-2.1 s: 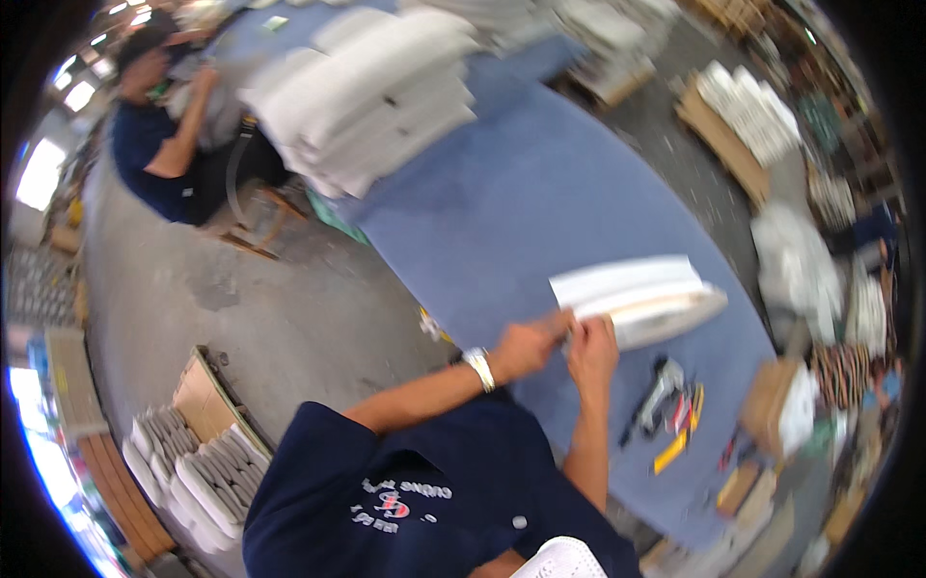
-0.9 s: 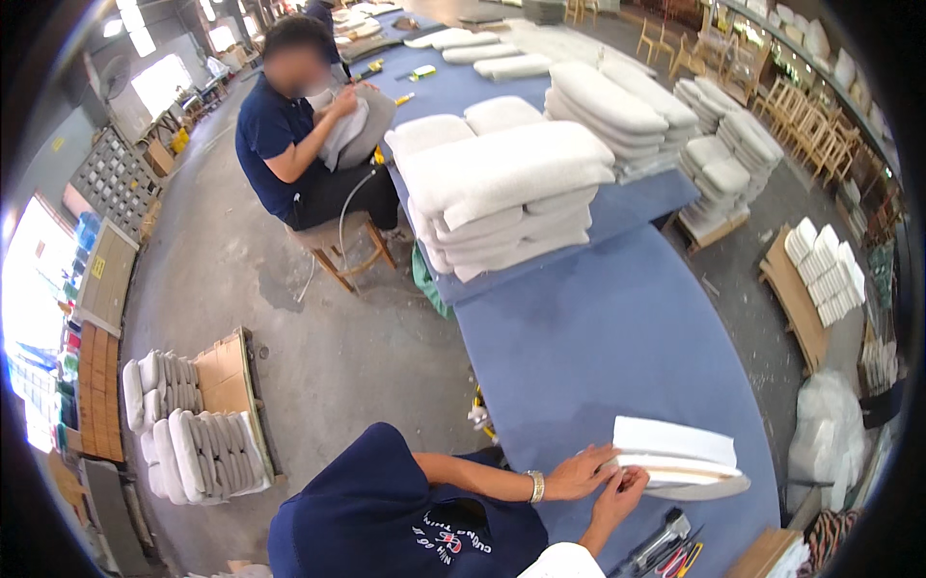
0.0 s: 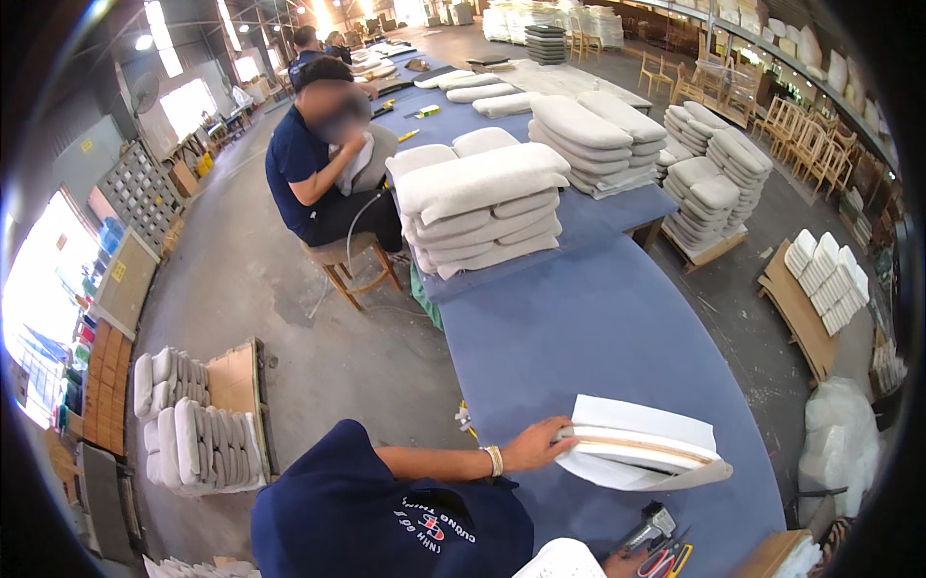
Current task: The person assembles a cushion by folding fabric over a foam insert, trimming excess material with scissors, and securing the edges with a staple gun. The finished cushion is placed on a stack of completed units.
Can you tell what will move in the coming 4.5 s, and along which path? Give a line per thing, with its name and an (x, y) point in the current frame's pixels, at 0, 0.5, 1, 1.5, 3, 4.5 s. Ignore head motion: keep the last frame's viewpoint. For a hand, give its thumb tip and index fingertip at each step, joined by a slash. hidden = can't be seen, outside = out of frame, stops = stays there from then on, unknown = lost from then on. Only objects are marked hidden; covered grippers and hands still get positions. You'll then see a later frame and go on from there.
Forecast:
silver pneumatic staple gun: (644, 532) (650, 541) (596, 505) (577, 488) (568, 470) (559, 487)
left hand: (574, 440)/(571, 422) (570, 466)/(572, 429) (554, 466)/(565, 433) (561, 452)/(575, 429) (550, 447)/(581, 427) (538, 454)/(575, 431)
right hand: (637, 546)/(648, 549) (642, 537)/(666, 534) (572, 506)/(586, 503) (557, 492)/(570, 489) (550, 482)/(572, 466) (537, 493)/(555, 483)

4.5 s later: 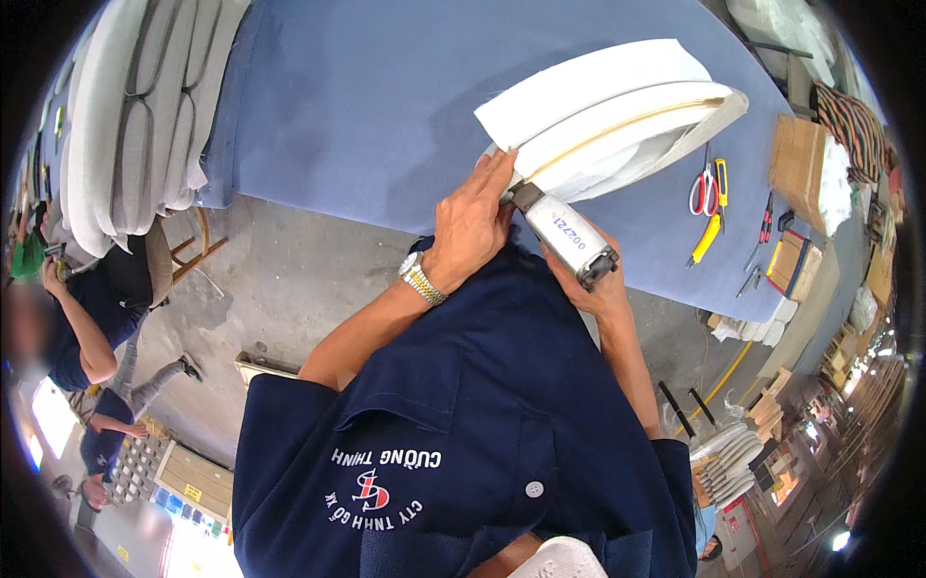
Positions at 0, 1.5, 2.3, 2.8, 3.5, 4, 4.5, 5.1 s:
grey fabric-covered cushion: (608, 121) (591, 164) (593, 119) (669, 281) (618, 274) (556, 249) (492, 221) (484, 233)
silver pneumatic staple gun: (564, 236) (670, 262) stops
left hand: (497, 204)/(511, 149) (541, 222)/(510, 181) (559, 255)/(531, 192) (663, 332)/(611, 266) (565, 356)/(536, 310) (500, 364)/(462, 322) (470, 354)/(420, 330) (451, 350)/(426, 324)
right hand: (544, 254)/(551, 227) (710, 165)/(699, 160) (690, 95)/(667, 87) unknown

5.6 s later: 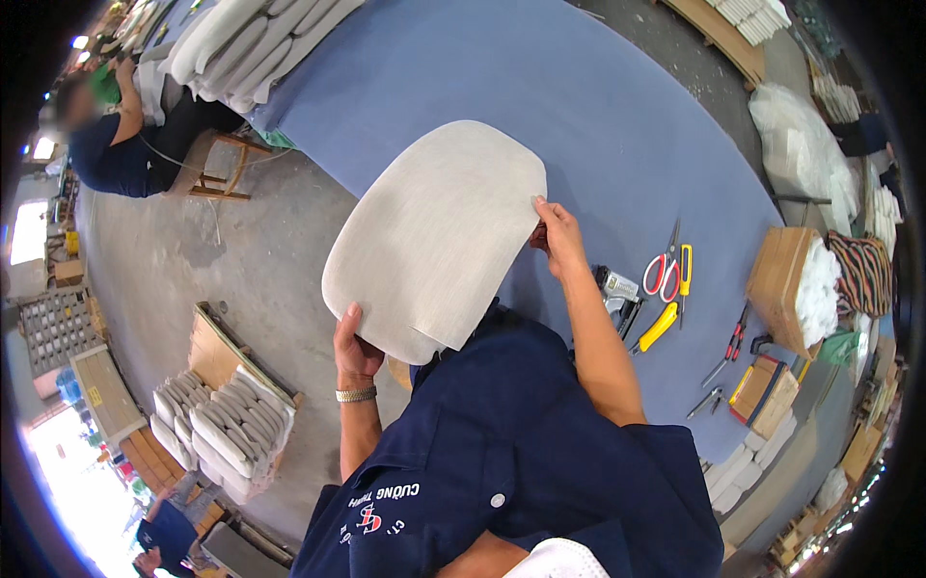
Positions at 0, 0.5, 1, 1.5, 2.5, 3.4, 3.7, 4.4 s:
grey fabric-covered cushion: (434, 236) (533, 207) (553, 202) (555, 186) (541, 196) (551, 192) (546, 192) (538, 197)
left hand: (353, 307)/(364, 286) (487, 309)/(472, 260) (521, 293)/(505, 228) (545, 248)/(529, 176) (543, 209)/(518, 150) (506, 278)/(486, 224) (504, 284)/(482, 228) (570, 167)/(549, 109)
right hand: (536, 199)/(531, 215) (598, 188)/(589, 185) (599, 165)/(591, 176) (588, 164)/(572, 192) (589, 163)/(575, 192) (574, 210)/(553, 213) (565, 210)/(544, 220) (552, 212)/(538, 223)

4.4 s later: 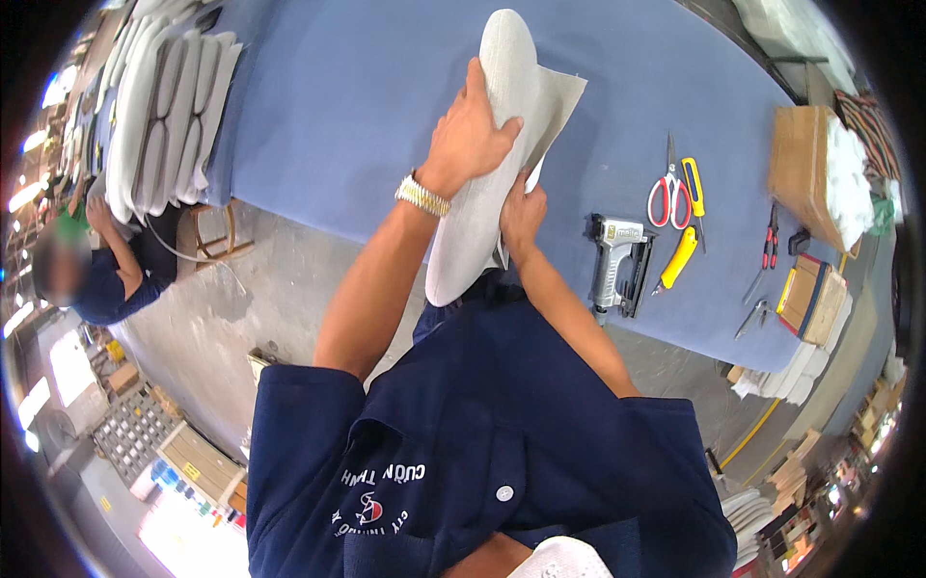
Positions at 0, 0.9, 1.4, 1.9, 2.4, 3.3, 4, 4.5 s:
grey fabric-covered cushion: (499, 162) (452, 160) (455, 167) (420, 193) (423, 197) (414, 187) (396, 178) (403, 185)
left hand: (515, 123)/(467, 66) (424, 250)/(456, 247) (422, 247)/(460, 232) (419, 287)/(401, 276) (446, 273)/(409, 262) (421, 271)/(393, 257) (406, 272)/(374, 242) (419, 265)/(362, 239)
right hand: (524, 168)/(517, 180) (477, 241)/(499, 258) (435, 233)/(480, 246) (391, 231)/(438, 244) (403, 243)/(448, 255) (402, 237)/(433, 244) (393, 239)/(406, 244) (419, 239)/(427, 240)

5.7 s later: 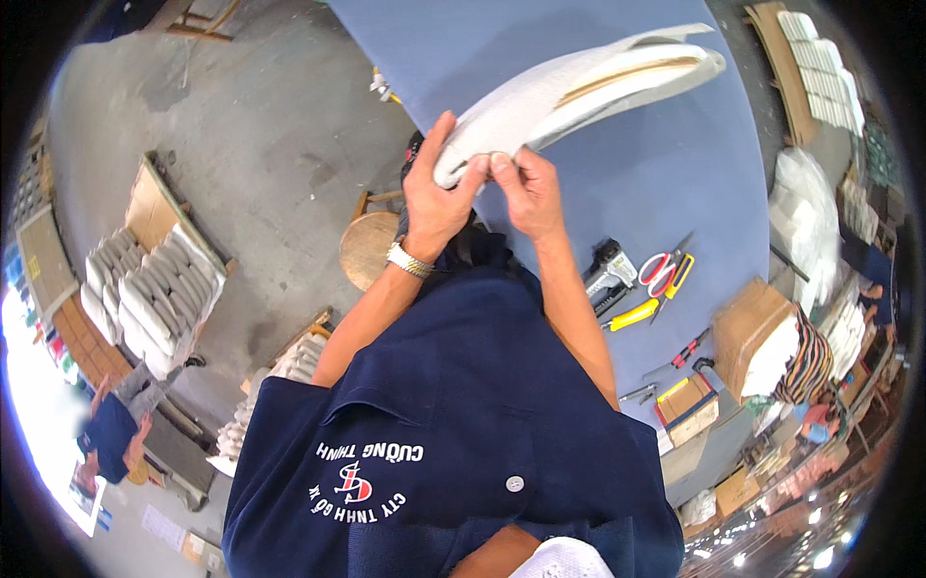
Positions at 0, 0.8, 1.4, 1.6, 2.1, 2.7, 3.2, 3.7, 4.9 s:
grey fabric-covered cushion: (572, 98) (578, 118) (579, 123) (581, 119) (579, 120) (583, 121) (581, 115) (582, 102) (580, 134)
silver pneumatic staple gun: (609, 275) (601, 275) (604, 266) (581, 248) (550, 233) (545, 239) (524, 246) (547, 236) (614, 263)
left hand: (484, 158)/(445, 116) (486, 168)/(461, 126) (510, 179)/(480, 132) (510, 180)/(482, 130) (496, 194)/(486, 135) (486, 208)/(492, 142) (481, 209)/(486, 140) (481, 175)/(476, 112) (475, 226)/(503, 170)
right hand: (493, 158)/(483, 163) (587, 280)/(614, 283) (588, 265)/(604, 255) (553, 261)/(570, 241) (524, 249)/(536, 226) (520, 255)/(527, 221) (506, 253)/(517, 223) (520, 245)/(538, 223) (687, 98)/(690, 119)

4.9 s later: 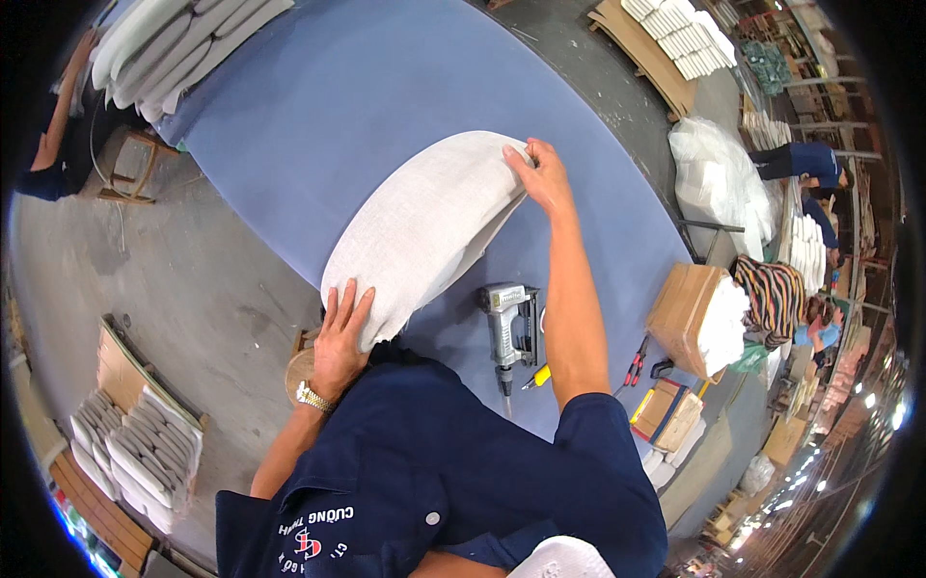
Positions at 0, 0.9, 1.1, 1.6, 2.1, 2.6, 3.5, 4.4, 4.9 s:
grey fabric-covered cushion: (422, 231) (360, 266) (331, 258) (368, 225) (400, 231) (359, 246) (357, 256) (372, 252) (366, 256)
left hand: (369, 342)/(369, 289) (212, 295)/(241, 252) (175, 276)/(207, 235) (213, 247)/(262, 196) (345, 250)/(408, 216) (351, 258)/(397, 226) (426, 263)/(446, 244) (416, 257)/(450, 226) (415, 259)/(445, 230)
right hand: (509, 148)/(524, 164) (445, 288)/(449, 304) (402, 289)/(405, 308) (432, 259)/(430, 284) (428, 266)/(426, 292) (425, 267)/(421, 290) (427, 274)/(418, 293) (443, 276)/(431, 275) (494, 313)/(521, 293)

